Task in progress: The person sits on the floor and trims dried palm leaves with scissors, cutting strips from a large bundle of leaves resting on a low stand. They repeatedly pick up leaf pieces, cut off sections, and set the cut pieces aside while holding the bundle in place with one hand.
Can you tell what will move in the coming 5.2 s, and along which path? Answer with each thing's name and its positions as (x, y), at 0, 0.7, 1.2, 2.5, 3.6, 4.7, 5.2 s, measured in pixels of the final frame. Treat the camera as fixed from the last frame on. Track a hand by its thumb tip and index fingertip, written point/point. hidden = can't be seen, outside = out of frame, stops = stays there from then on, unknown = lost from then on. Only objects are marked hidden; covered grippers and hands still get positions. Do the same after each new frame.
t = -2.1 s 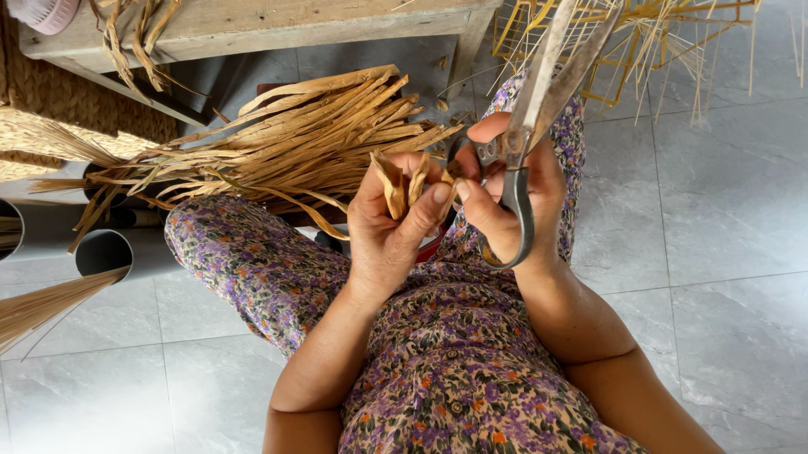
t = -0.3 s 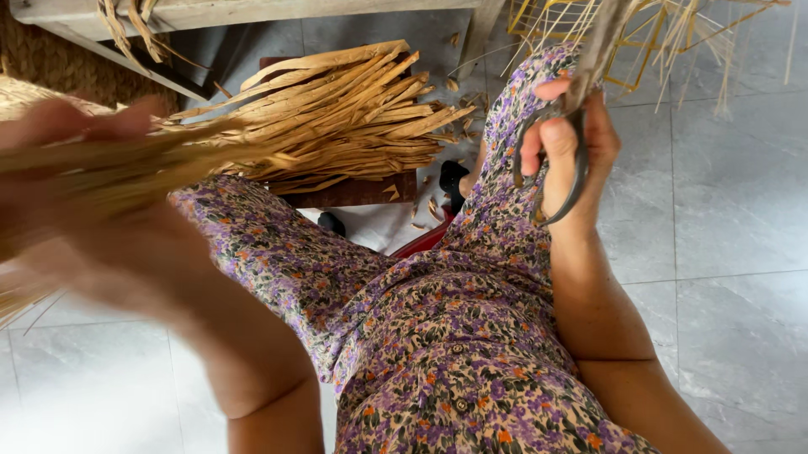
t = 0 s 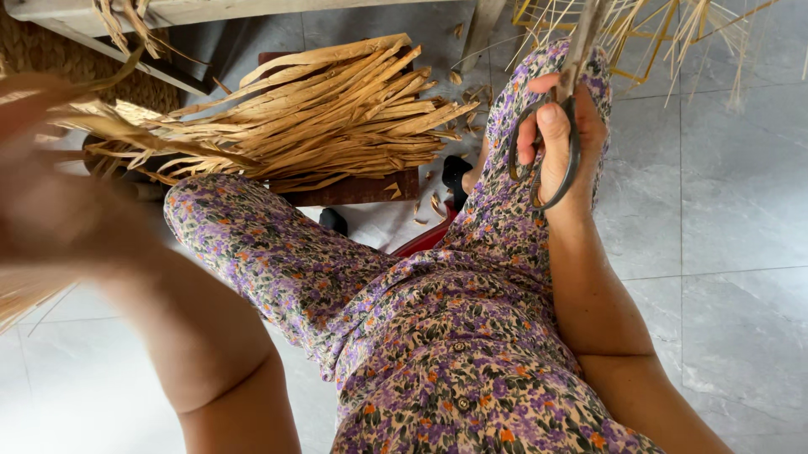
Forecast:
large metal scissors with dark handles: (564, 93) (528, 105) (456, 136) (505, 120) (554, 105) (534, 134) (452, 171)
handful of dried leaf strips: (76, 116) (371, 105) (350, 122) (312, 51) (377, 144) (430, 178) (379, 160)
left hand: (140, 88)/(86, 62) (390, 106)/(375, 95) (375, 124)/(369, 111) (336, 53)/(313, 61) (402, 156)/(406, 140) (456, 192)/(460, 175) (408, 161)/(410, 153)
right hand: (549, 104)/(538, 88) (493, 136)/(519, 76) (435, 181)/(452, 114) (483, 143)/(485, 109) (490, 153)/(517, 85) (471, 177)/(504, 120) (419, 224)/(449, 139)

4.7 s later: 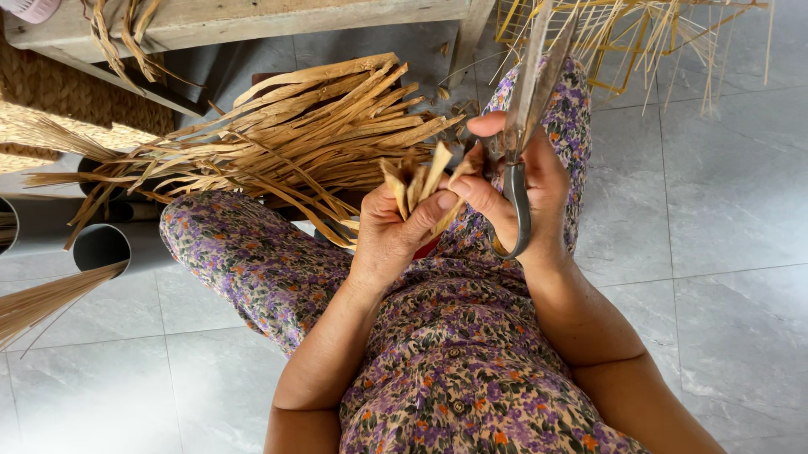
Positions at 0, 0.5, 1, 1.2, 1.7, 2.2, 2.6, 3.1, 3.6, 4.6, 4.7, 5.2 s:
large metal scissors with dark handles: (515, 141) (440, 179) (438, 186) (439, 178) (445, 171) (519, 130) (538, 108) (496, 128) (482, 135) (443, 170) stops
handful of dried leaf strips: (419, 187) (370, 171) (373, 168) (375, 165) (392, 168) (299, 160) (101, 170) (347, 90) (333, 68) (361, 163) stops
left hand: (445, 200)/(448, 183) (397, 171)/(399, 163) (404, 168)/(407, 161) (412, 170)/(414, 159) (426, 180)/(425, 163) (314, 159)/(322, 140) (93, 148)/(82, 159) (357, 92)/(345, 97) (361, 79)/(354, 67) (403, 162)/(400, 148) (404, 163)/(400, 152) (406, 162)/(404, 154)
right hand: (457, 184)/(486, 130) (410, 231)/(435, 149) (407, 234)/(428, 158) (412, 229)/(431, 159) (420, 217)/(436, 162) (496, 156)/(487, 131) (528, 124)/(511, 104) (460, 162)/(495, 101) (450, 166)/(476, 106) (410, 216)/(440, 136) (410, 218)/(440, 137) (404, 228)/(435, 141)

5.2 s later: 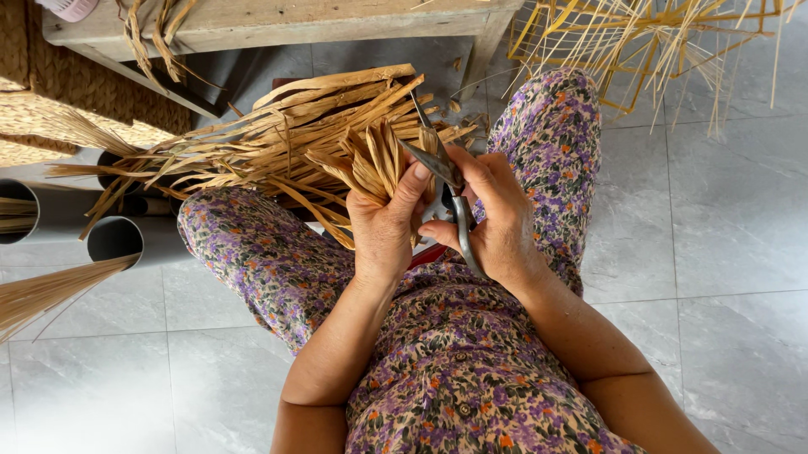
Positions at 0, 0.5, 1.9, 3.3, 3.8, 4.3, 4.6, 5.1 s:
large metal scissors with dark handles: (452, 177) (464, 173) (537, 134) (455, 175) (453, 174) (519, 136) (563, 122) (559, 118)
handful of dried leaf strips: (379, 170) (407, 182) (381, 92) (373, 169) (393, 170) (323, 163) (348, 134) (374, 105)
left hand: (422, 168)/(420, 161) (444, 188)/(444, 171) (393, 99)/(381, 99) (415, 167)/(416, 152) (429, 177)/(429, 162) (367, 171)/(362, 145) unknown
right hand: (416, 232)/(451, 149) (433, 214)/(458, 147) (501, 155)/(536, 113) (433, 227)/(455, 149) (430, 222)/(458, 163) (494, 169)/(518, 138) (544, 140)/(558, 114) (535, 135)/(559, 108)

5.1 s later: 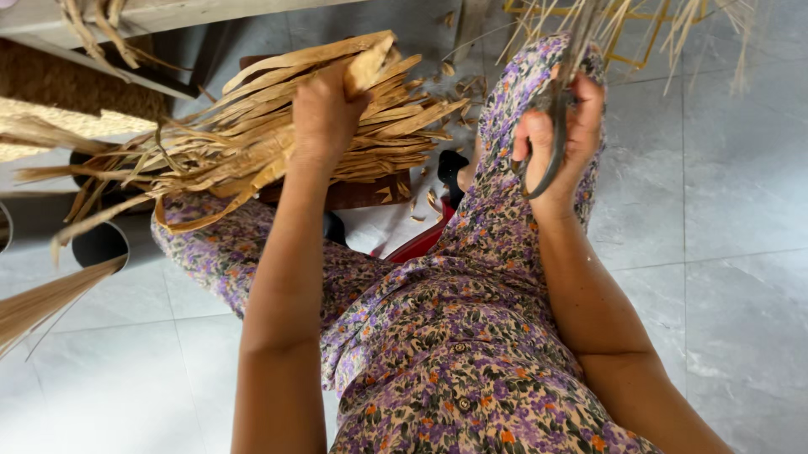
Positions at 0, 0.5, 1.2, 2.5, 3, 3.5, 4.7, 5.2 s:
large metal scissors with dark handles: (562, 86) (538, 93) (526, 131) (489, 152) (521, 138) (426, 178) (432, 177) (486, 141)
handful of dried leaf strips: (356, 76) (363, 98) (401, 187) (395, 211) (421, 208) (346, 185) (366, 183) (281, 172)
left hand: (371, 91)/(353, 82) (364, 119)/(351, 109) (429, 206)/(428, 179) (435, 212)/(425, 193) (454, 221)/(446, 191) (394, 188)/(373, 162) (408, 191)/(395, 168) (319, 174)/(290, 146)
right hand: (534, 108)/(562, 73) (509, 123)/(543, 80) (474, 179)/(517, 118) (446, 203)/(487, 135) (469, 180)/(517, 126) (405, 240)/(423, 155) (410, 241)/(422, 160) (466, 181)/(460, 137)

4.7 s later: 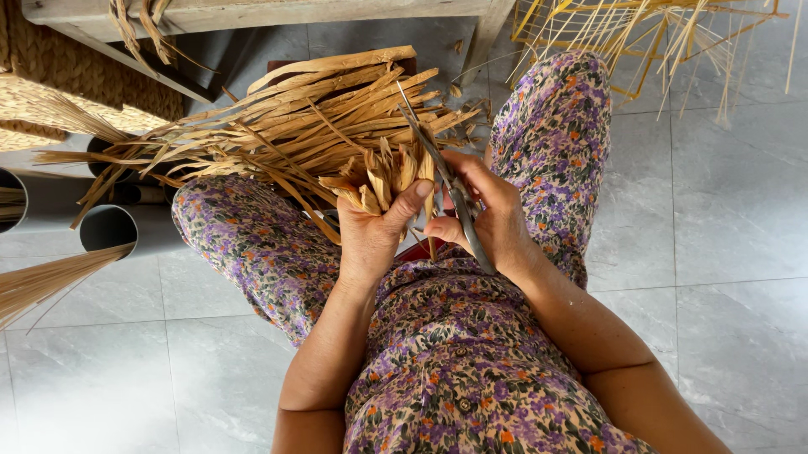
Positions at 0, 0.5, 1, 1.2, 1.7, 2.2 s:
large metal scissors with dark handles: (447, 177) (500, 144) (595, 103) (603, 101) (577, 108) (566, 100)
handful of dried leaf strips: (385, 179) (309, 160) (325, 80) (330, 56) (393, 95) (378, 89)
left hand: (424, 187)/(412, 167) (346, 163)/(319, 137) unknown
right hand: (424, 235)/(438, 161) (481, 178)/(475, 141) (584, 124)/(570, 97) (588, 117)/(578, 95) (541, 132)/(553, 102) (530, 125)/(546, 95)

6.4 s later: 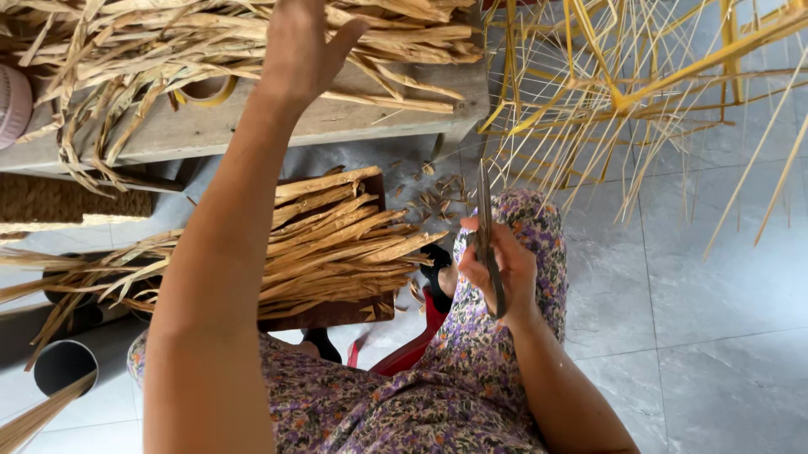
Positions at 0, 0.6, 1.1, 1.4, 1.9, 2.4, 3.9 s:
large metal scissors with dark handles: (486, 237) (493, 209) (497, 206) (524, 220) (509, 277) (489, 300) (443, 309)
single dried leaf strip: hidden hidden hidden (401, 247) (417, 332) (420, 333) (380, 310)
right hand: (463, 261)/(469, 222) (468, 234)/(477, 197) (473, 224)/(482, 193) (474, 249)/(506, 204) (451, 316)/(483, 257) (433, 327)/(463, 283) (406, 352)/(426, 288)

